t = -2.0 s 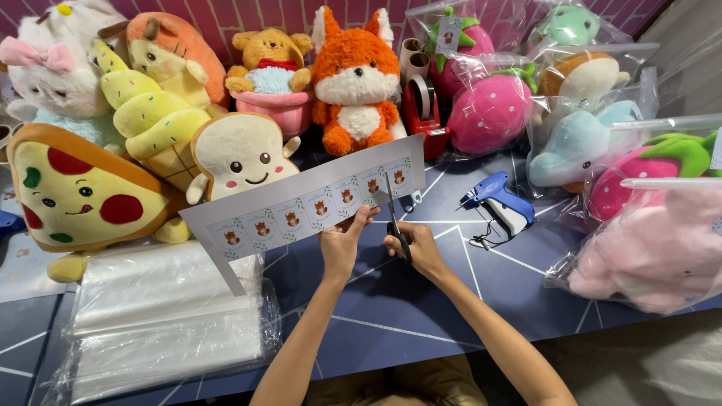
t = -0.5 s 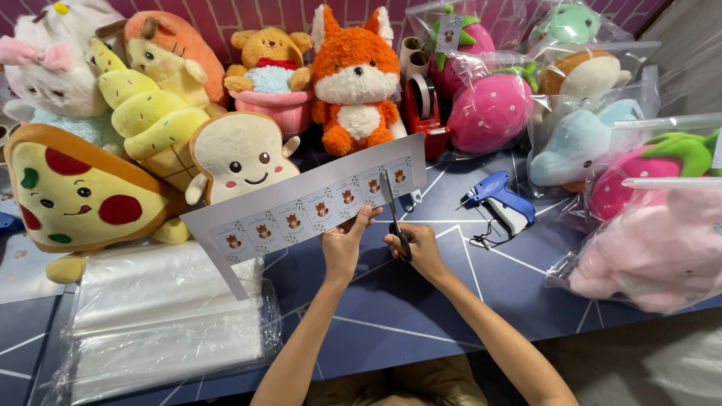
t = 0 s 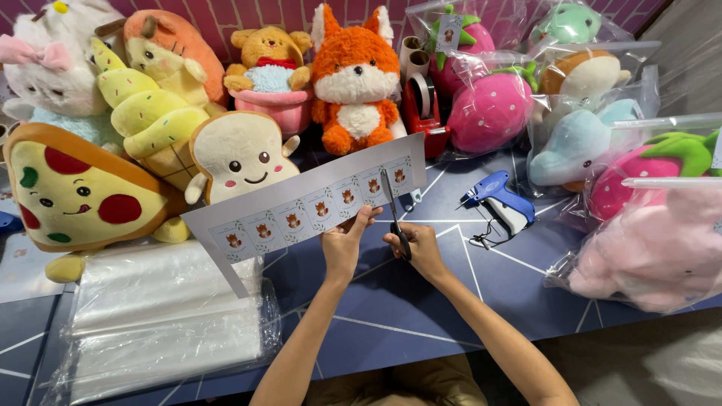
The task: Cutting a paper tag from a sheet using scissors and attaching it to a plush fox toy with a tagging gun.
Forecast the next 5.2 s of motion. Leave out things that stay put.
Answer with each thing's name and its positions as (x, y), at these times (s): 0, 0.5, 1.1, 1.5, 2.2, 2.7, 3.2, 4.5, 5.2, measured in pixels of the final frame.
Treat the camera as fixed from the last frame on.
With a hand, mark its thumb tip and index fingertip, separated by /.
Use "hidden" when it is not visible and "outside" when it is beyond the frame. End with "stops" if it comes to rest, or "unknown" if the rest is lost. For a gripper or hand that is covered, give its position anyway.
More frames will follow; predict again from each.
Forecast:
printed paper tag sheet: (307, 206) (323, 206) (324, 207) (325, 207) (323, 207) (319, 199) (276, 195) (358, 134) (341, 129)
black-handled scissors: (395, 221) (406, 217) (406, 217) (406, 217) (406, 215) (403, 214) (466, 198) (427, 198) (409, 254)
left hand: (371, 208)/(366, 201) (381, 220)/(376, 217) (384, 222)/(381, 222) (383, 219)/(380, 218) (386, 216)/(384, 217) (376, 213)/(370, 212) (338, 200)/(343, 199) (387, 216)/(373, 199) (357, 209)/(359, 198)
right hand: (381, 232)/(395, 249) (386, 227)/(399, 246) (386, 225)/(399, 245) (387, 223)/(399, 243) (386, 226)/(399, 246) (389, 224)/(402, 245) (446, 222)/(454, 234) (405, 198)/(412, 206) (406, 276)/(418, 288)

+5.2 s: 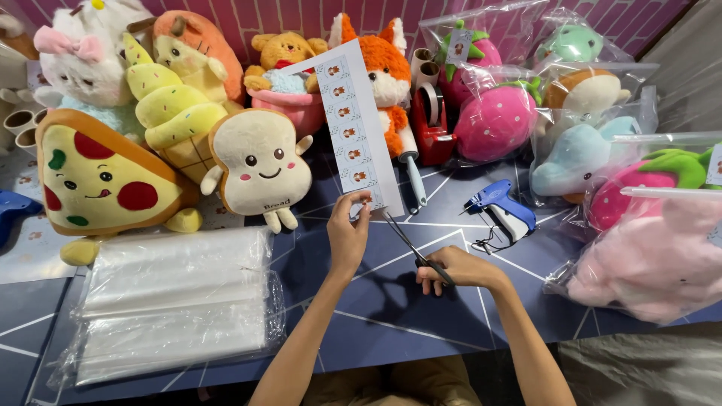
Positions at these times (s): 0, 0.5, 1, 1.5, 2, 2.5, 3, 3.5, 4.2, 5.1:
black-handled scissors: (415, 251) (400, 233) (391, 226) stops
right hand: (412, 272)/(423, 286) (389, 251)/(396, 266) (379, 244)/(377, 245) (381, 245)/(378, 243) (382, 243)/(378, 241) (383, 243)/(376, 241) (383, 244)/(376, 241) (382, 244)/(376, 241) (383, 244)/(378, 244) (380, 242)/(381, 249)

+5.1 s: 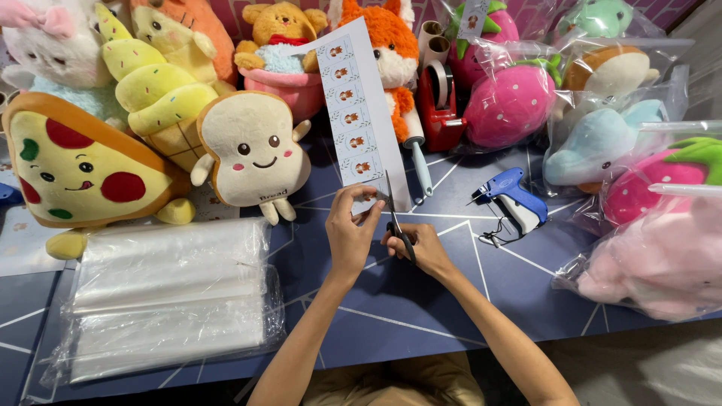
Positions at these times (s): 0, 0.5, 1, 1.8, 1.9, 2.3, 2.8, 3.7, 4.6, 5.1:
printed paper tag sheet: (359, 113) (357, 112) (358, 112) (358, 112) (358, 112) (357, 111) (357, 111) (358, 109) (336, 132) (335, 126)
black-handled scissors: (394, 215) (393, 215) (393, 213) (392, 213) (392, 213) (392, 213) (391, 213) (397, 219) (427, 227) (475, 204)
small paper bear tag: hidden hidden hidden hidden hidden hidden hidden (370, 207) (343, 187) (359, 185)
right hand: (382, 238)/(383, 244) (382, 237)/(383, 244) (379, 237)/(383, 247) (380, 235)/(389, 253) (379, 235)/(390, 253) (381, 235)/(389, 252) (381, 235)/(390, 251) (383, 231)/(394, 252) (425, 247)/(418, 253) (472, 222)/(480, 227)

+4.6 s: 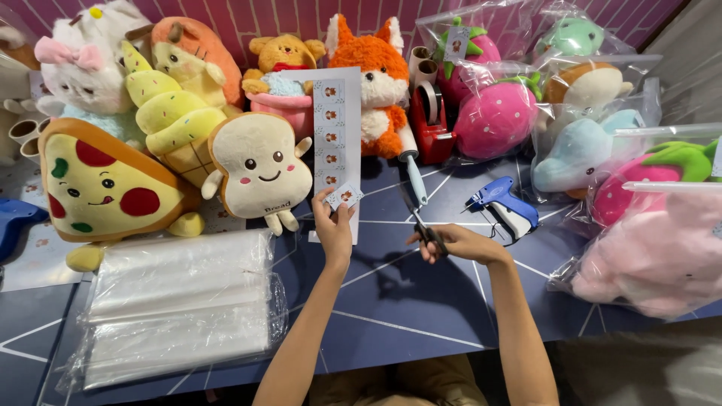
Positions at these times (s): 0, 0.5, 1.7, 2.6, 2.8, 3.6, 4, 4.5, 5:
printed paper tag sheet: (336, 147) (335, 142) (336, 146) (352, 130) (395, 124) (301, 176) (200, 207) (199, 215) (184, 218)
black-handled scissors: (423, 231) (470, 212) (461, 217) stops
small paper bear tag: (344, 197) (359, 195) (387, 208) (388, 214) stops
left hand: (342, 204)/(336, 189) (349, 200)/(340, 195) (364, 200)/(357, 196) (361, 206)/(332, 180) (363, 208)/(333, 169) (246, 218)/(234, 193) (120, 229)/(127, 220) (142, 236)/(130, 227) (251, 195)/(239, 186)
right hand: (421, 249)/(416, 256) (467, 228)/(476, 233) (392, 212)/(394, 200) (363, 163)/(365, 158) (387, 170)/(388, 157) (370, 180)/(368, 155) (274, 209)/(280, 198) (276, 216)/(281, 209) (345, 196)/(347, 192)

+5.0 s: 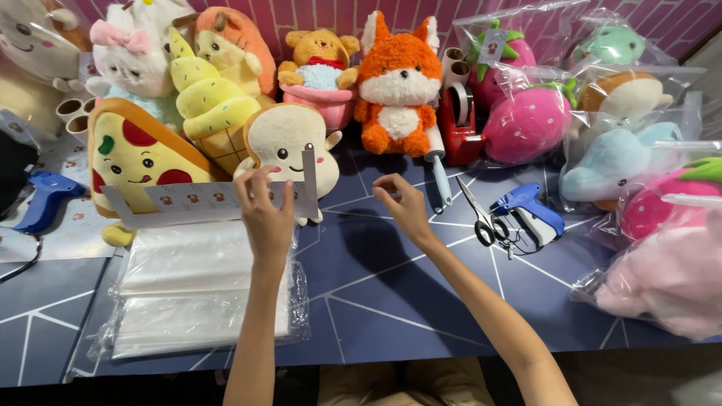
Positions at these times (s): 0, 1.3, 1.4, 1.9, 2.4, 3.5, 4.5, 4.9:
left hand: (283, 182)/(272, 172) (369, 181)/(362, 172) (368, 179)/(360, 169) (379, 162)/(359, 148) (382, 149)/(359, 134) (381, 160)/(373, 156) (384, 156)/(373, 148) (388, 166)/(360, 143)
right hand: (373, 190)/(375, 186) (443, 189)/(439, 184) (443, 189)/(439, 184) (445, 189)/(441, 183) (443, 189)/(438, 182) (447, 187)/(444, 179) (452, 186)/(450, 180) (466, 184)/(467, 173)

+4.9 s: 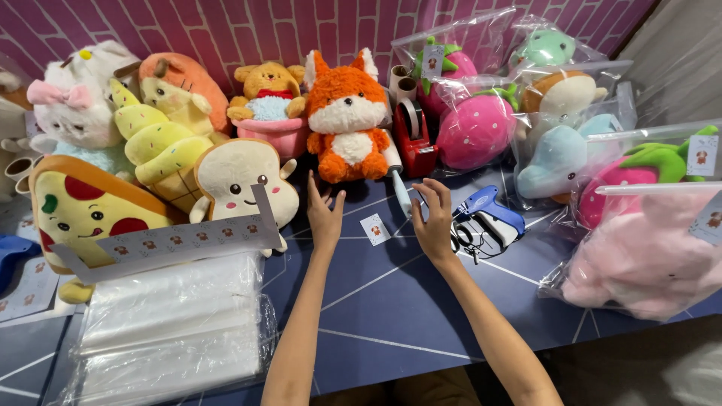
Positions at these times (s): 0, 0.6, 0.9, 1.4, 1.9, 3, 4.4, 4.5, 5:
small paper bear tag: (375, 229) (375, 229) (375, 229) (373, 228) (353, 216) (350, 220) (354, 221) stops
blue and white tagging gun: (492, 213) (485, 210) (489, 212) (487, 180) (417, 209) (386, 242) stops
left hand: (341, 188)/(311, 168) (336, 215)/(311, 190) (336, 214)/(314, 190) (375, 238)/(357, 218) (357, 222)/(349, 200) (344, 217)/(345, 207) (357, 211)/(353, 210) stops
right hand: (417, 197)/(415, 186) (486, 216)/(505, 205) (483, 222)/(503, 213) (470, 182)/(471, 176) (395, 204)/(403, 196) (373, 238)/(379, 231) stops

